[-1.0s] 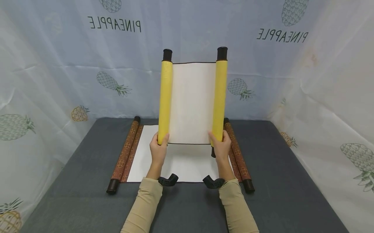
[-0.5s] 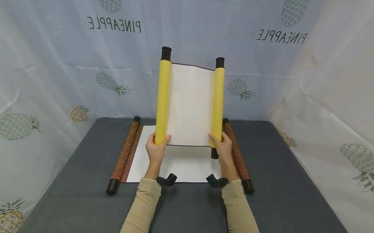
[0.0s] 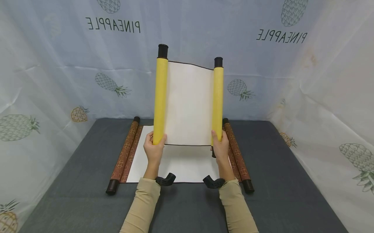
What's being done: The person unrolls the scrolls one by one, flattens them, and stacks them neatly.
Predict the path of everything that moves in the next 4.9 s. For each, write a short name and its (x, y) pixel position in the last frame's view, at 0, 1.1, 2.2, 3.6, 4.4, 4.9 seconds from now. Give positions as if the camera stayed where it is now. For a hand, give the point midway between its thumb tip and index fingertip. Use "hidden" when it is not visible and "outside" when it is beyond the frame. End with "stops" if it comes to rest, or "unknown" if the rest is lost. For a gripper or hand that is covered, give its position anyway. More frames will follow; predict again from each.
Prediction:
left hand: (160, 134) (156, 133) (156, 135) (150, 133) (148, 133) (146, 133)
right hand: (215, 130) (218, 132) (218, 137) (223, 132) (224, 135) (227, 135)

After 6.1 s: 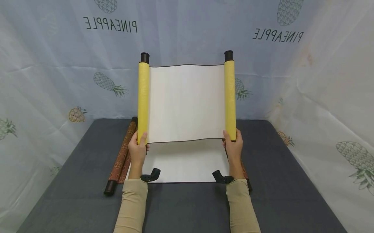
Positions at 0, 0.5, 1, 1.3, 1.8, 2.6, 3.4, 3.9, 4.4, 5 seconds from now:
left hand: (142, 131) (141, 134) (142, 133) (143, 132) (139, 134) (135, 133) stops
right hand: (228, 130) (227, 133) (228, 133) (230, 131) (230, 131) (235, 130) (237, 133) (241, 135) (240, 133) (243, 136)

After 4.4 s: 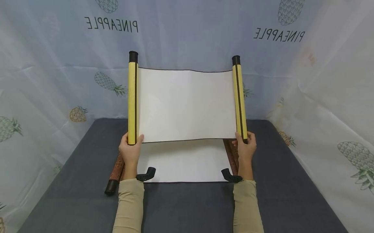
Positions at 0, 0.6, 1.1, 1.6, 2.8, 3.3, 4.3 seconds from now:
yellow scroll with white paper: (188, 105) (189, 108) (194, 109) (192, 111) (195, 122) (196, 133) (194, 143)
left hand: (134, 134) (134, 133) (135, 133) (128, 135) (128, 145) (131, 154) (127, 165)
right hand: (241, 132) (244, 136) (249, 138) (255, 140) (263, 148) (265, 158) (262, 166)

